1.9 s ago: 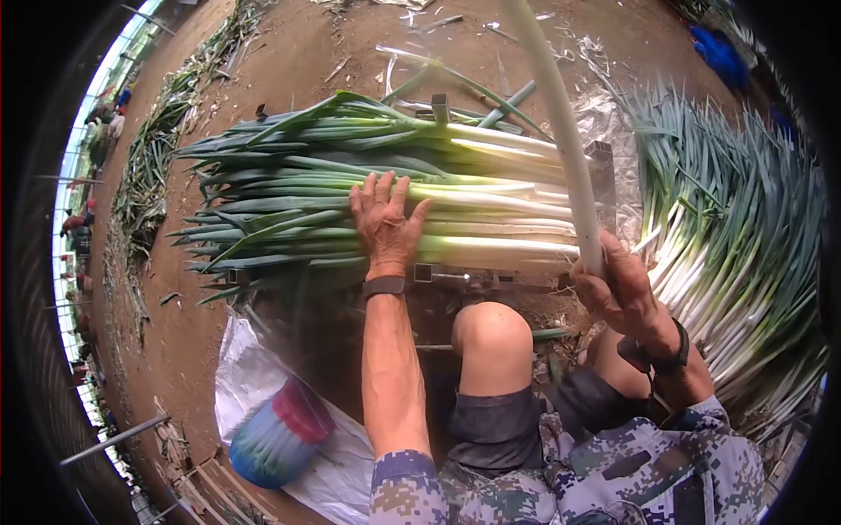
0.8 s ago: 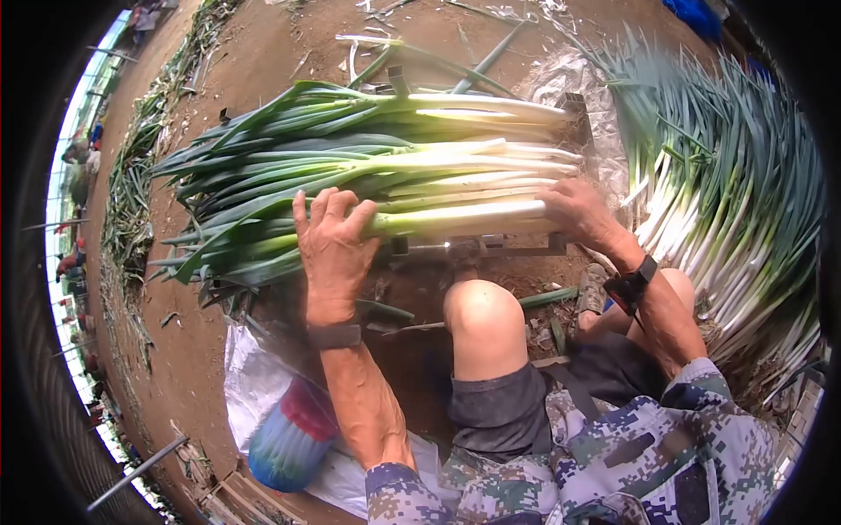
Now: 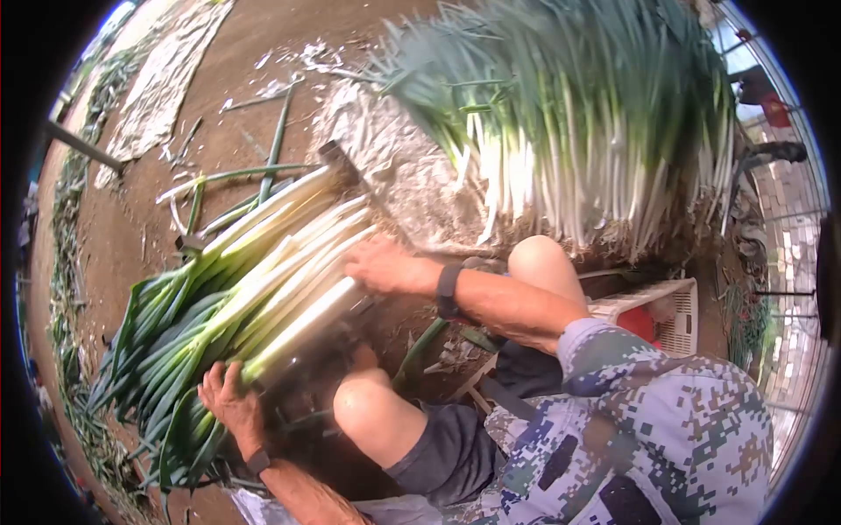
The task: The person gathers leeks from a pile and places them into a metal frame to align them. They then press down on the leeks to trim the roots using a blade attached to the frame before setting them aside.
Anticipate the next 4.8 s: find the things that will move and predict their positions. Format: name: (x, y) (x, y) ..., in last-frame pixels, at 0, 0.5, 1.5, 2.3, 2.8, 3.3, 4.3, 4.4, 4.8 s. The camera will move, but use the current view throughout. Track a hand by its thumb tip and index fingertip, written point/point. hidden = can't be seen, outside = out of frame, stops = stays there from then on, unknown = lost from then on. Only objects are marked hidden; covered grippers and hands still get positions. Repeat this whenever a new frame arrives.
bunch of leeks: hidden (599, 110) (599, 110) (599, 110) (594, 107) (595, 95) (519, 248) (512, 256) (495, 288)
left hand: (241, 391)/(236, 366) (257, 388)/(241, 381) (328, 328)/(321, 319) (340, 320)/(326, 315) (341, 317)/(328, 312) (325, 332)/(321, 323) (536, 347)/(532, 330) (537, 359)/(532, 343) (570, 410)/(566, 399)
right hand: (360, 281)/(356, 275) (520, 179)/(522, 163) (576, 187)/(576, 185) (586, 174)/(608, 163) (586, 165)/(583, 165) (590, 159)/(577, 166) (511, 255)/(482, 282) (501, 259)/(474, 284) (477, 260)/(463, 278)

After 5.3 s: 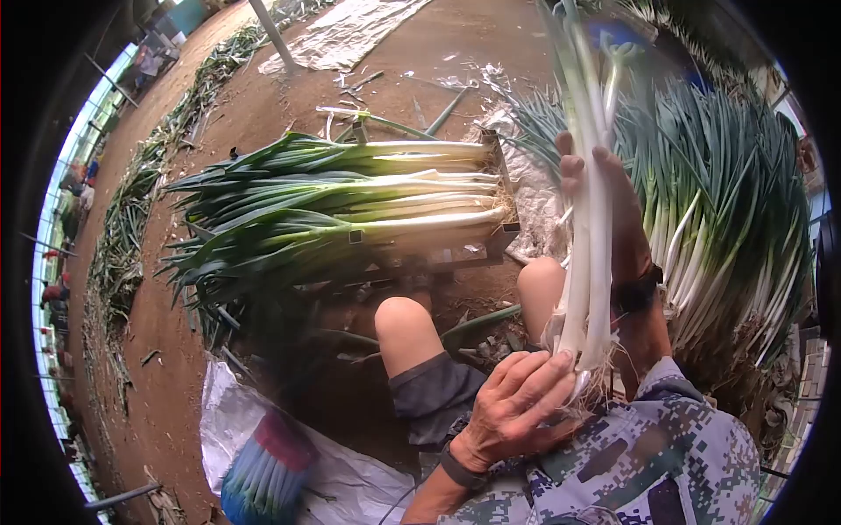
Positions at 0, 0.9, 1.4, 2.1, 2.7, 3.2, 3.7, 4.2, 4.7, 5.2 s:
bunch of leeks: (591, 131) (342, 160) (375, 145) (384, 138) (361, 149) (364, 157) (351, 159) (340, 168) (317, 153) (332, 162)
left hand: (566, 404)/(568, 373) (347, 188)/(340, 161) (338, 180)/(342, 167) (353, 162)/(357, 150) (345, 152)/(332, 139) (354, 161)/(332, 163) (351, 151)/(338, 139) (358, 158)/(339, 154) (279, 164)/(268, 167) (311, 150)/(292, 142)
right hand: (599, 148)/(560, 140) (421, 159)/(419, 144) (414, 165)/(415, 157) (432, 155)/(432, 142) (442, 149)/(442, 136) (438, 150)/(441, 141) (438, 147)/(447, 146) stops

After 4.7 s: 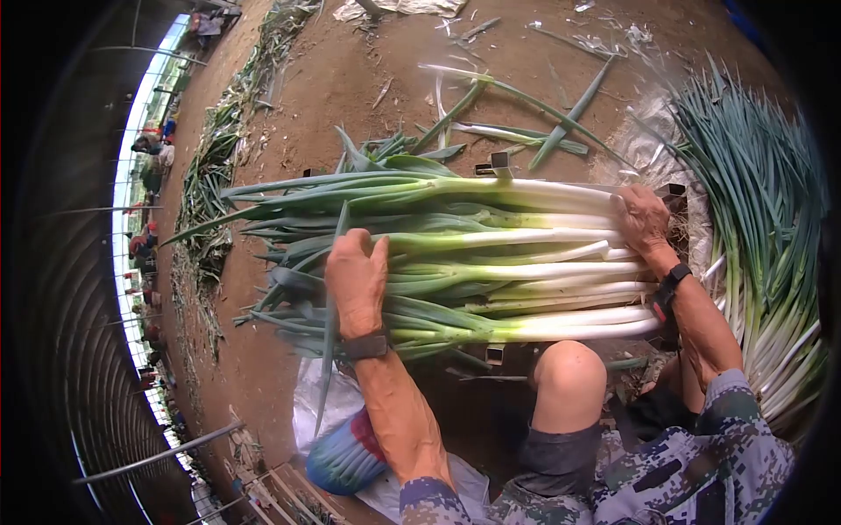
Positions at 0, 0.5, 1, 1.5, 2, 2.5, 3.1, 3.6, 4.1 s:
bunch of leeks: (440, 230) (456, 229) (490, 225) (488, 221) (490, 226) (492, 224) (496, 225) (491, 224) (485, 221)
left hand: (380, 228)/(364, 230) (426, 187)/(394, 168) (533, 255)/(524, 228) (559, 248)/(559, 228) (596, 262)/(592, 246) (593, 267)/(584, 246) (596, 269)/(593, 242) (597, 274)/(589, 246) (599, 273)/(595, 249)
right hand: (611, 197)/(619, 196) (613, 196)/(619, 193) (615, 200)/(623, 187) (596, 230)/(615, 185) (625, 250)/(620, 244) (626, 251)/(622, 247) (629, 247)/(626, 240) (624, 250)/(619, 246) (622, 254)/(616, 250)

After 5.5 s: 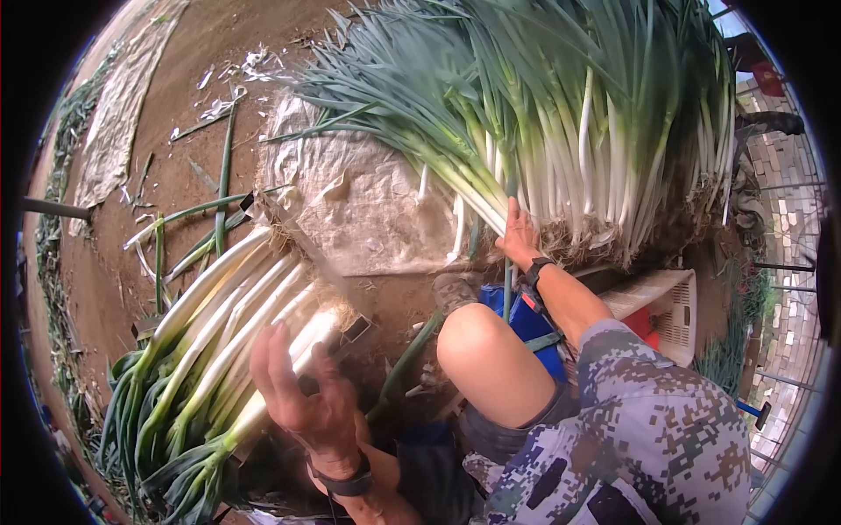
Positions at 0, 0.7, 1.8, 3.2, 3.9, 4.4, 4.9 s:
bunch of long leeks: (463, 173) (465, 201) hidden (175, 396) (161, 449) (170, 426) (165, 421)
left hand: (307, 346)/(275, 322) (456, 348)/(433, 320) unknown
right hand: (499, 241)/(514, 198) (538, 278)/(516, 289) (473, 516)/(377, 444) (285, 355)/(273, 342) (202, 397)/(189, 393) (269, 367)/(256, 353) (217, 366)/(195, 355)

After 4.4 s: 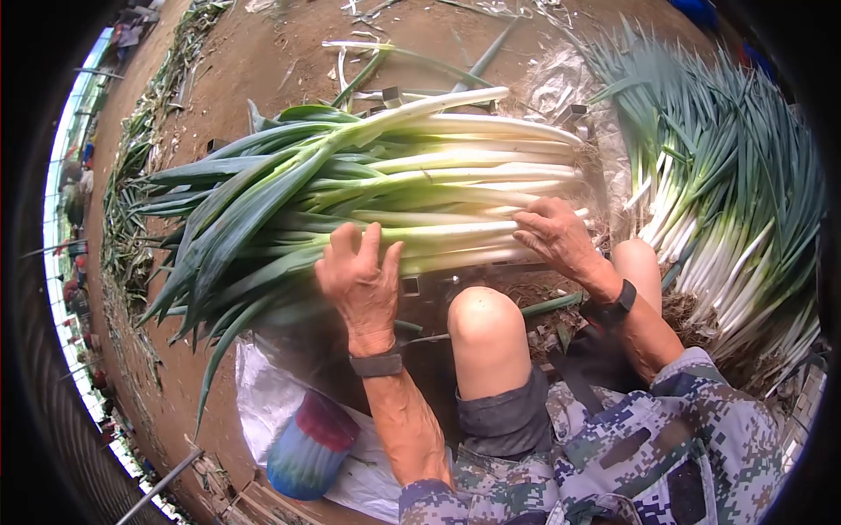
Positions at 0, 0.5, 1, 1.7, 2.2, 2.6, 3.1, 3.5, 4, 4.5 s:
bunch of long leeks: (381, 203) (375, 197) (370, 195) (367, 198) (403, 178) (407, 172) (373, 181) (378, 171) (415, 175) (401, 173)
left hand: (395, 249)/(376, 228) (402, 248)/(381, 231) (406, 245)/(388, 232) (384, 246)/(380, 244) (395, 218)/(376, 203) (397, 186)/(396, 166) (404, 219)/(395, 213) (362, 139)/(350, 115) (412, 172)/(414, 148) (412, 152)/(408, 130)
right hand: (521, 234)/(519, 215) (473, 196)/(467, 169) (463, 195)/(459, 180) (457, 203)/(470, 191) (465, 210)/(467, 192) (494, 170)/(507, 143) (485, 204)/(493, 184) (484, 207)/(494, 189) (490, 208)/(498, 186) (521, 159)/(535, 137)

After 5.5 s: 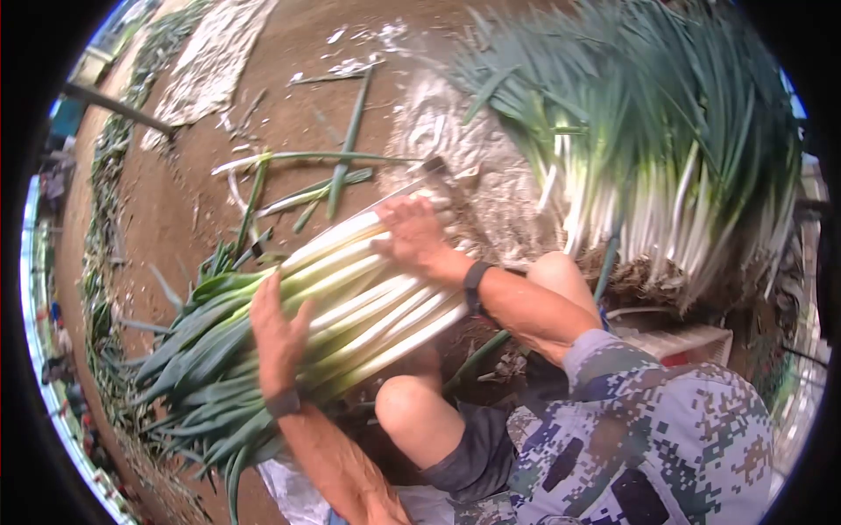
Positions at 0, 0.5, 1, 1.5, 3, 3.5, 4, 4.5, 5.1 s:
pair of leeks: (578, 171) (578, 171) (578, 171) (581, 172) (622, 279) (313, 288) (305, 367) (316, 355) (320, 359)
left hand: (312, 304)/(278, 276) (330, 307)/(289, 290) (320, 306)/(283, 288) (321, 303)/(283, 287) (309, 337)/(276, 322) (294, 448)/(278, 450) (315, 417)/(299, 410) (318, 400)/(308, 388) (314, 373)/(291, 363)
right hand: (372, 246)/(377, 209) (424, 220)/(424, 187) (568, 227)/(580, 227) (571, 207)/(583, 211) (648, 422)/(607, 428) (395, 363)/(382, 346) (404, 316)/(392, 304) (432, 328)/(424, 309) (414, 326)/(417, 291)

